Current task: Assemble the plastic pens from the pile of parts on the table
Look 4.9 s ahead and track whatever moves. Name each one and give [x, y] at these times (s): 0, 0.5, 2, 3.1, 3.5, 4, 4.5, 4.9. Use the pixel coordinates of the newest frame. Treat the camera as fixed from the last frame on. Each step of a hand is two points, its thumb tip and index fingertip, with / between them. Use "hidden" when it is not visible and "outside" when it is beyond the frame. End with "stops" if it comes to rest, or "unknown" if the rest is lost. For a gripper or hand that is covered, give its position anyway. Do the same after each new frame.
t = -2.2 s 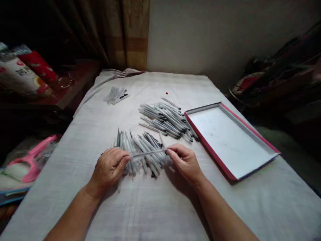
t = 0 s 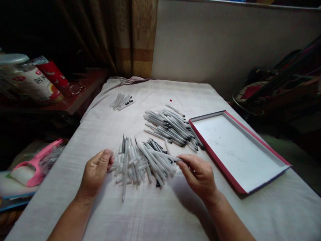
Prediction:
translucent pen barrel: [164, 156] [157, 157] hidden hidden hidden hidden hidden hidden
translucent pen barrel: hidden hidden [146, 162] [154, 164] [154, 163] [154, 166] [155, 166] [147, 161]
left hand: [107, 151]/[110, 163] [122, 153]/[121, 148] [132, 165]/[132, 159] [139, 172]/[137, 173] [139, 172]/[136, 174] [140, 173]/[138, 175] [140, 173]/[137, 177] [133, 168]/[127, 182]
right hand: [178, 162]/[173, 159] [165, 164]/[161, 159] [165, 162]/[166, 161] [172, 157]/[171, 164] [171, 160]/[167, 156] [172, 159]/[168, 159] [170, 161]/[167, 159] [177, 158]/[176, 158]

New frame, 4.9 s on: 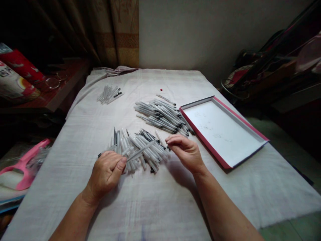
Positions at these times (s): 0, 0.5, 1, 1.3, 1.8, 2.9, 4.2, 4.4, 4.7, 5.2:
translucent pen barrel: [140, 151] [142, 150] [145, 152] [118, 141] [129, 148] [149, 151] hidden hidden hidden hidden
thin ink refill: hidden hidden hidden [163, 131] [153, 144] hidden hidden hidden hidden hidden
pile of pen barrels and parts: [137, 149] [137, 149] [137, 149] [137, 149] [137, 149] [137, 149] [134, 159] [127, 160] [113, 162] [116, 175]
left hand: [125, 159]/[121, 172] [127, 159]/[125, 166] [128, 160]/[127, 164] [108, 150]/[107, 150] [117, 154]/[118, 149] [105, 166]/[103, 180] [121, 151]/[114, 139] [124, 152]/[115, 139] [112, 145]/[107, 134] [113, 148]/[109, 137]
right hand: [168, 144]/[167, 144] [165, 143]/[161, 143] [165, 144]/[163, 145] [180, 134]/[179, 133] [160, 151]/[156, 152] [167, 154]/[163, 152] [153, 142]/[152, 137] [139, 151]/[144, 137] [120, 148]/[128, 135] [158, 144]/[159, 135]

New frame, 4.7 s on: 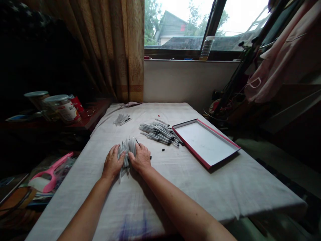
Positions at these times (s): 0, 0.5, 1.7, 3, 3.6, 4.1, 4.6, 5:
left hand: [124, 152]/[120, 145] [125, 153]/[122, 147] [123, 153]/[121, 147] [137, 163]/[136, 161] [135, 162]/[134, 164] [135, 162]/[134, 164] [136, 162]/[135, 164] [138, 163]/[137, 159]
right hand: [130, 153]/[135, 145] [157, 151]/[158, 145] [159, 142]/[158, 140] [159, 149]/[161, 161] [157, 153]/[155, 152] [157, 153]/[156, 153] [157, 152]/[158, 156] [159, 150]/[160, 153]

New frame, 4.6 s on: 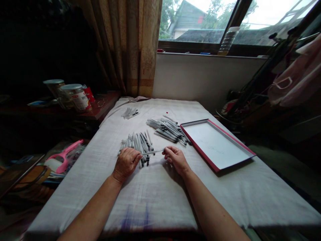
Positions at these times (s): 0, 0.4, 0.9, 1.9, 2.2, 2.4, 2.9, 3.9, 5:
translucent pen barrel: [152, 153] [152, 151] [150, 152] [145, 150] [147, 151] [138, 146] [135, 146] [145, 154] hidden
thin ink refill: hidden hidden hidden hidden hidden [162, 142] [151, 144] hidden hidden
left hand: [142, 156]/[140, 157] [143, 157]/[142, 152] [139, 155]/[138, 155] [134, 154]/[134, 154] [136, 155]/[135, 155] [129, 151]/[129, 152] [128, 150]/[128, 150] [137, 157]/[138, 153] [119, 140]/[121, 141]
right hand: [164, 148]/[164, 152] [166, 146]/[166, 149] [163, 149]/[162, 147] [159, 147]/[156, 147] [161, 146]/[161, 149] [175, 139]/[175, 142] [158, 145]/[157, 147] [153, 146]/[156, 160] [162, 142]/[162, 145]

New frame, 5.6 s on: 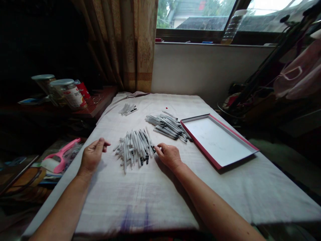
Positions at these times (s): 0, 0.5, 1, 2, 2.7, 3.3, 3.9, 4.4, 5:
gray pen with black tip: hidden [164, 134] [165, 135] [145, 151] [144, 152] stops
left hand: [103, 138]/[106, 144] [85, 131]/[100, 144] unknown
right hand: [155, 147]/[157, 148] [174, 140]/[174, 139] [174, 141]/[176, 141] [155, 146]/[157, 150] [154, 149]/[154, 148] [154, 150]/[154, 148] [151, 149]/[151, 149] [152, 149]/[153, 157] [152, 150]/[153, 157]

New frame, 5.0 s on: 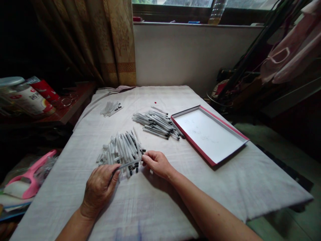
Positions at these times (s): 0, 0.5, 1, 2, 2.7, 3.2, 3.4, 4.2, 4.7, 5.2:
right hand: [141, 157]/[142, 164] [141, 160]/[141, 164] [142, 160]/[139, 163] [143, 160]/[140, 158] [143, 160]/[142, 160] [144, 160]/[142, 160] [144, 160]/[142, 160] [143, 158]/[143, 157] [145, 161]/[145, 162] [144, 162]/[143, 161]

